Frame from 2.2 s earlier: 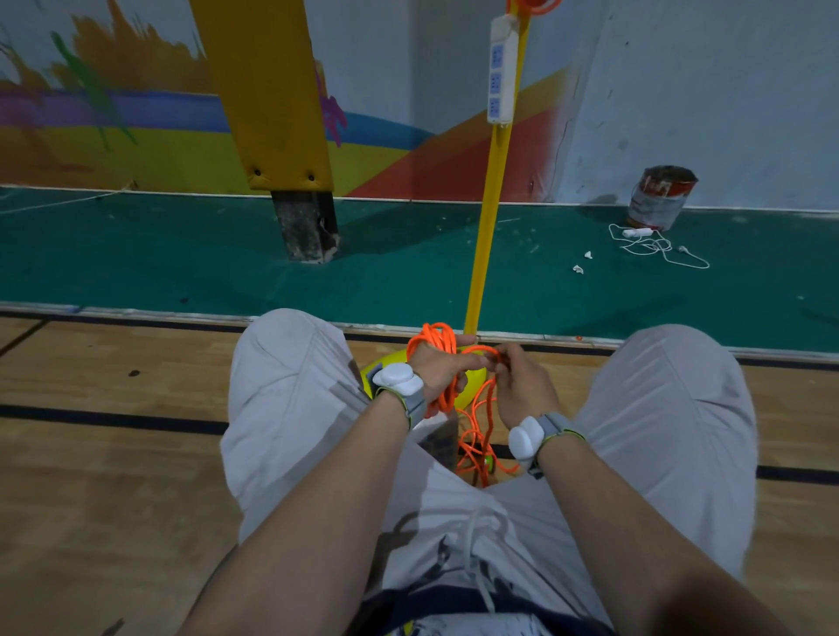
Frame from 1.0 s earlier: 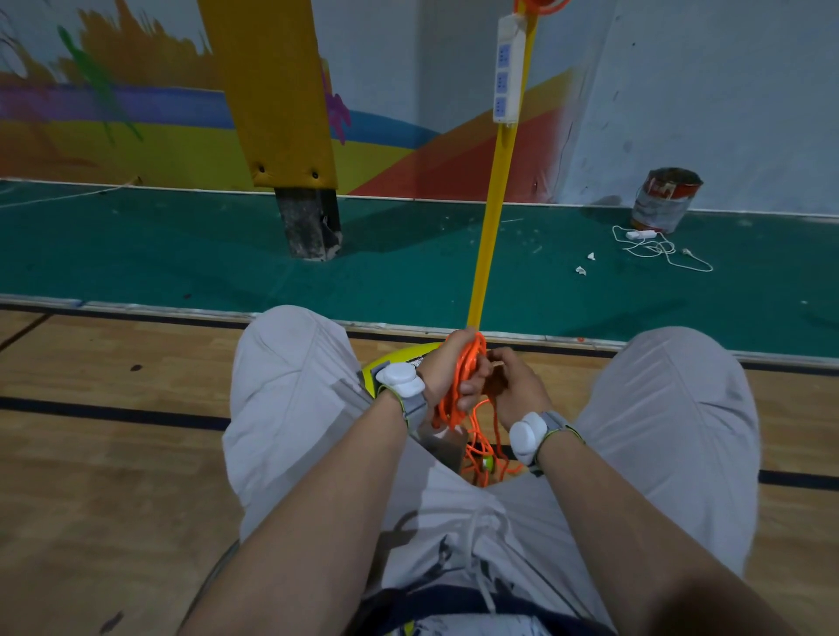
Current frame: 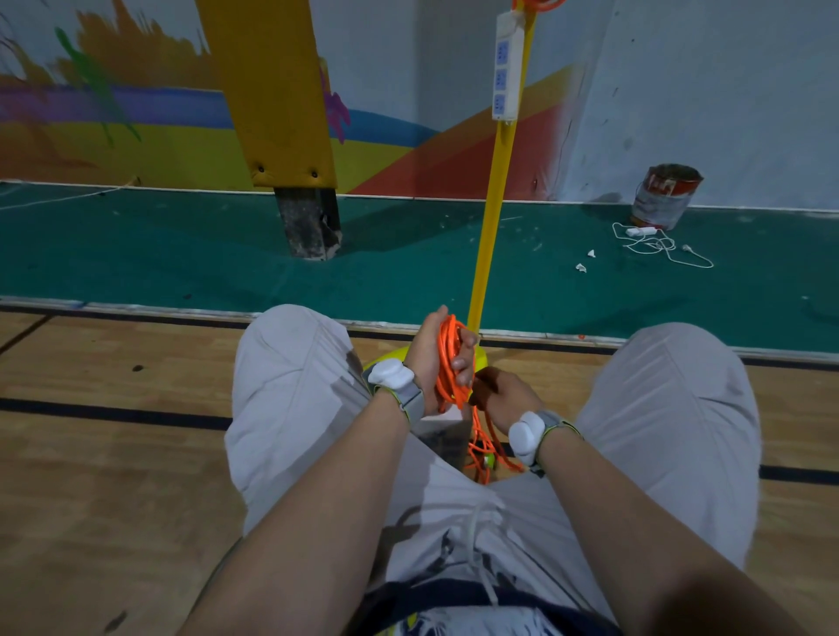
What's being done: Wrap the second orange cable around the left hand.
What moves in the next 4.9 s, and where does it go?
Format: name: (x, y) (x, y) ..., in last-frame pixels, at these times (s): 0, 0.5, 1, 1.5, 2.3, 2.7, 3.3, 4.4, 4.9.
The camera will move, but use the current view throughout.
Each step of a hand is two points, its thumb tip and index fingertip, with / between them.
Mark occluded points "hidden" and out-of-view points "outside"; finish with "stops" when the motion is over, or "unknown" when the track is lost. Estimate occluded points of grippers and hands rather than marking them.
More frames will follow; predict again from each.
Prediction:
orange extension cable with white power strip: (451, 367) (443, 358) (433, 352) (430, 348) (431, 343) (430, 339) (404, 323) (438, 338) (429, 335)
left hand: (449, 311)/(473, 351) (433, 302)/(464, 338) (414, 302)/(453, 330) (404, 299)/(444, 322) (418, 296)/(438, 314) (422, 301)/(438, 306) (448, 313)/(437, 306) (484, 364)/(452, 371) (479, 350)/(454, 360)
right hand: (471, 380)/(469, 386) (470, 372)/(477, 396) (467, 391)/(489, 410) (466, 401)/(482, 414) (467, 412)/(491, 421) (474, 394)/(486, 423) (477, 382)/(495, 398) (471, 354)/(496, 347) (486, 369)/(487, 359)

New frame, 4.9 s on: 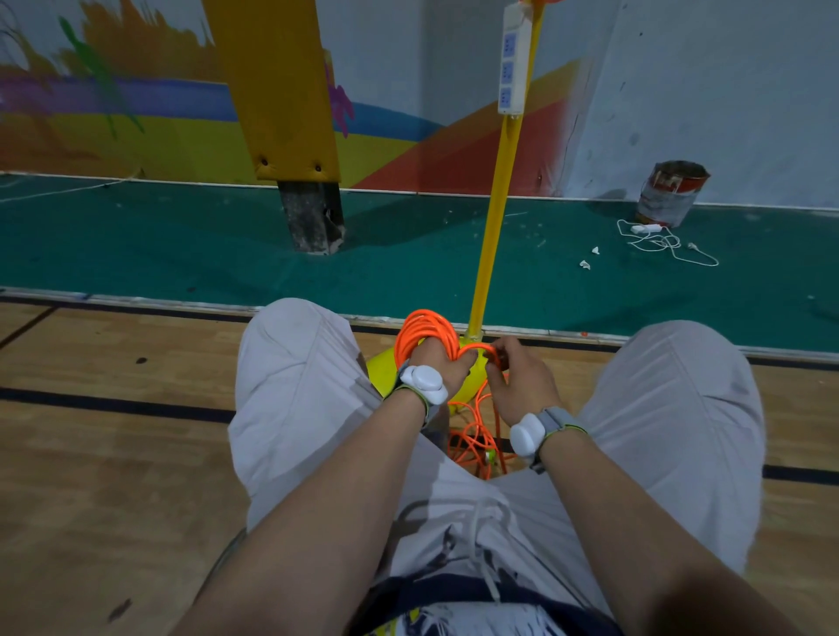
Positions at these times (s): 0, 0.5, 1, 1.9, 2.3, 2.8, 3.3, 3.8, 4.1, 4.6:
orange extension cable with white power strip: (433, 330) (451, 336) (464, 359) (459, 371) (456, 362) (442, 349) (438, 342) (420, 332) (416, 327) (409, 319)
left hand: (483, 346)/(457, 356) (485, 326)/(478, 367) (491, 334)/(493, 370) (479, 312)/(493, 339) (454, 295)/(471, 330) (421, 284)/(449, 318) (422, 290)/(426, 307) (413, 291)/(412, 300) (422, 291)/(426, 297) (448, 310)/(451, 321)
right hand: (489, 365)/(490, 355) (502, 348)/(506, 345) (512, 357)/(501, 343) (486, 381)/(470, 364) (480, 394)/(480, 395) (483, 378)/(475, 378) (488, 414)/(482, 414) (473, 399)/(477, 398) (466, 393)/(464, 397) (479, 369)/(461, 356)

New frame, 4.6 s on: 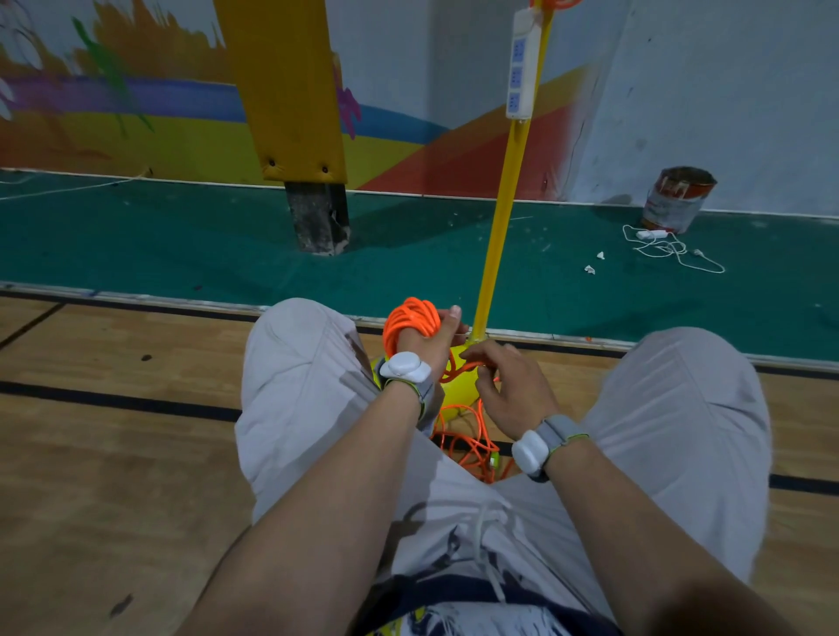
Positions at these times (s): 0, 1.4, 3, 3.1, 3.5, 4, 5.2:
orange extension cable with white power strip: (416, 321) (462, 364) (471, 370) (470, 368) (461, 360) (451, 350) (442, 345)
left hand: (454, 312)/(457, 323) (495, 343)/(482, 360) (488, 333)/(468, 346) (486, 330)/(466, 343) (475, 319)/(461, 337) (457, 307)/(445, 326) (448, 304)/(440, 322)
right hand: (485, 372)/(466, 359) (509, 371)/(500, 354) unknown

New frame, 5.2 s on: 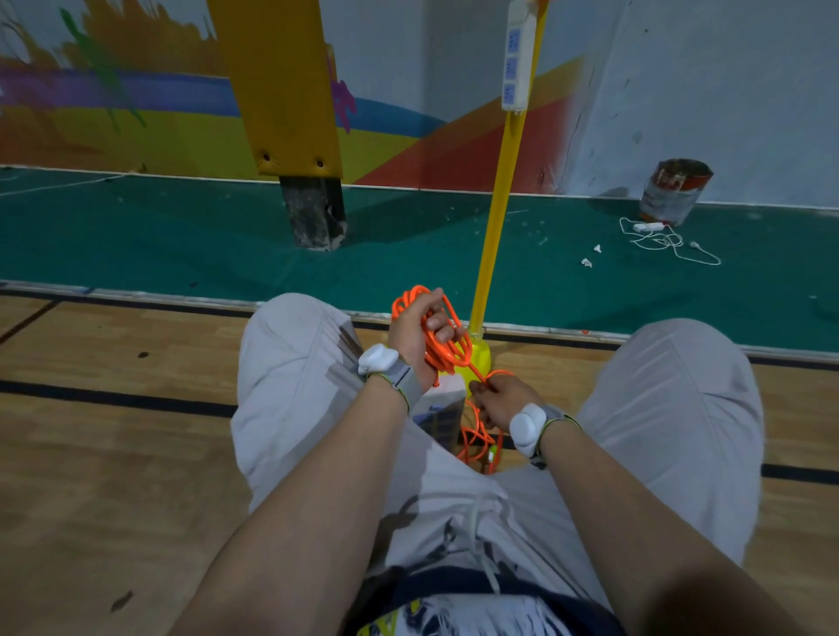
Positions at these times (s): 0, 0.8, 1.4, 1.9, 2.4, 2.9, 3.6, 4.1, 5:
orange extension cable with white power strip: (438, 340) (430, 331) (417, 317) (414, 310) (421, 315) (460, 368) (458, 353) (468, 362) (465, 359)
left hand: (443, 298)/(435, 316) (436, 290)/(433, 310) (448, 296)/(452, 313) (456, 300)/(457, 327) (468, 303)/(436, 341) (496, 317)/(481, 364) (485, 342)/(463, 355) (498, 339)/(476, 350) (479, 311)/(467, 332)
right hand: (471, 385)/(482, 407) (467, 391)/(490, 415) (461, 391)/(488, 406) (468, 382)/(477, 383) (482, 346)/(484, 333) (482, 351)/(506, 351) (498, 384)/(488, 373) (511, 338)/(504, 318) (485, 386)/(474, 380)

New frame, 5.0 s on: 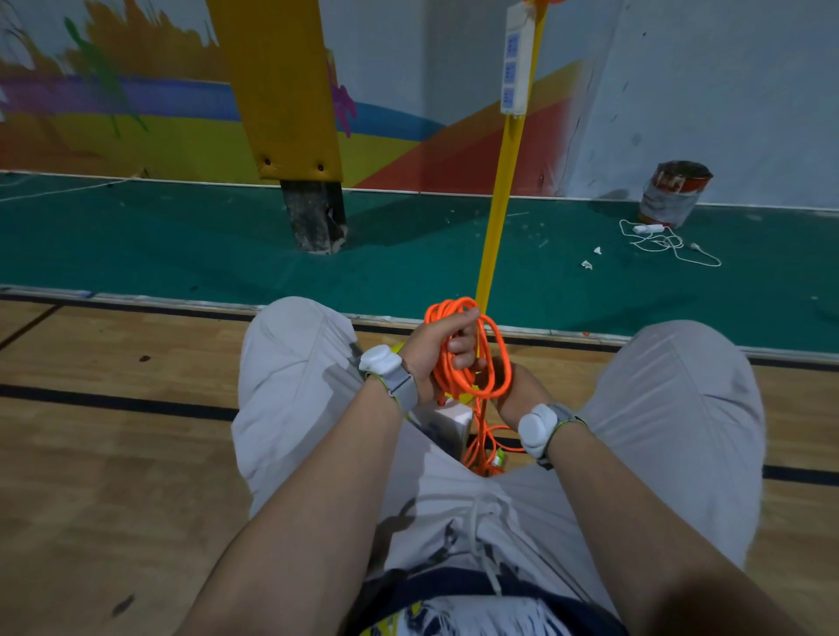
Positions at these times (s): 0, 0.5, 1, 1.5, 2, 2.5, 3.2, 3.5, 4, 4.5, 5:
orange extension cable with white power strip: (465, 361) (457, 352) (451, 345) (442, 338) (431, 331) (423, 328) (413, 323) (413, 323) (404, 318) (390, 311) (425, 314)
left hand: (479, 313)/(468, 334) (465, 306)/(459, 326) (456, 301)/(450, 320) (442, 294)/(439, 316) (428, 288)/(427, 313) (419, 286)/(418, 312) (408, 280)/(407, 307) (409, 277)/(407, 306) (397, 272)/(404, 304) (410, 275)/(416, 319) (473, 296)/(454, 341)
right hand: (485, 388)/(475, 382) (483, 380)/(473, 380) (486, 362)/(482, 382) (478, 377)/(480, 395) (475, 380)/(481, 407) (480, 368)/(505, 397) (482, 378)/(508, 407) (481, 383)/(508, 409) (479, 401)/(499, 434) (464, 371)/(504, 402) (489, 350)/(506, 379)

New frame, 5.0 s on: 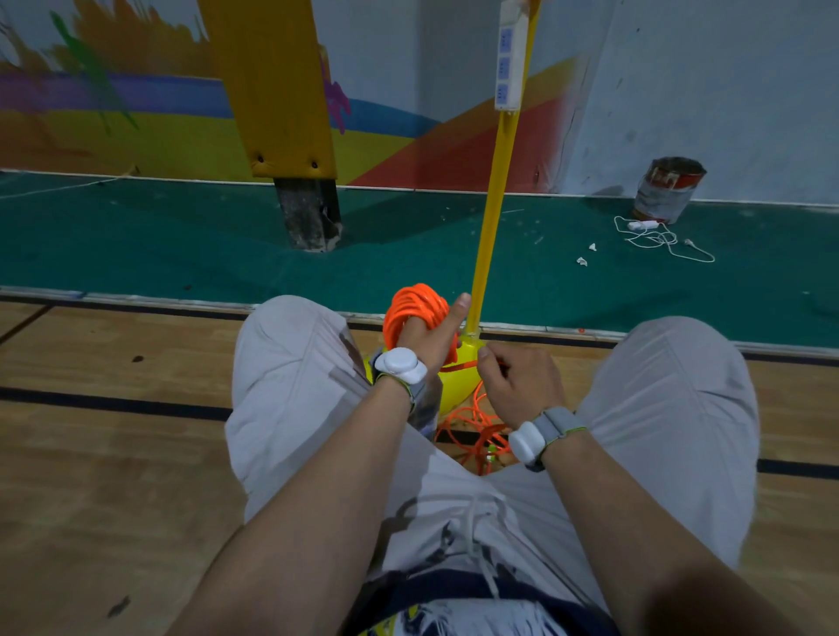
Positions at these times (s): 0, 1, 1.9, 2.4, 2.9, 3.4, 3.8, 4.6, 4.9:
orange extension cable with white power strip: (419, 312) (456, 383) (465, 370) (467, 372) (459, 351) (449, 338) (442, 333) (419, 319) (418, 318)
left hand: (468, 294)/(449, 339) (477, 304)/(475, 379) (490, 329)/(478, 358) unknown
right hand: (484, 348)/(501, 377) (483, 337)/(500, 347) (513, 332)/(507, 335) (486, 385)/(475, 371) (483, 380)/(473, 379) (467, 370)/(477, 400) (468, 383)/(477, 413) (470, 388)/(492, 412) (467, 397)/(485, 431)

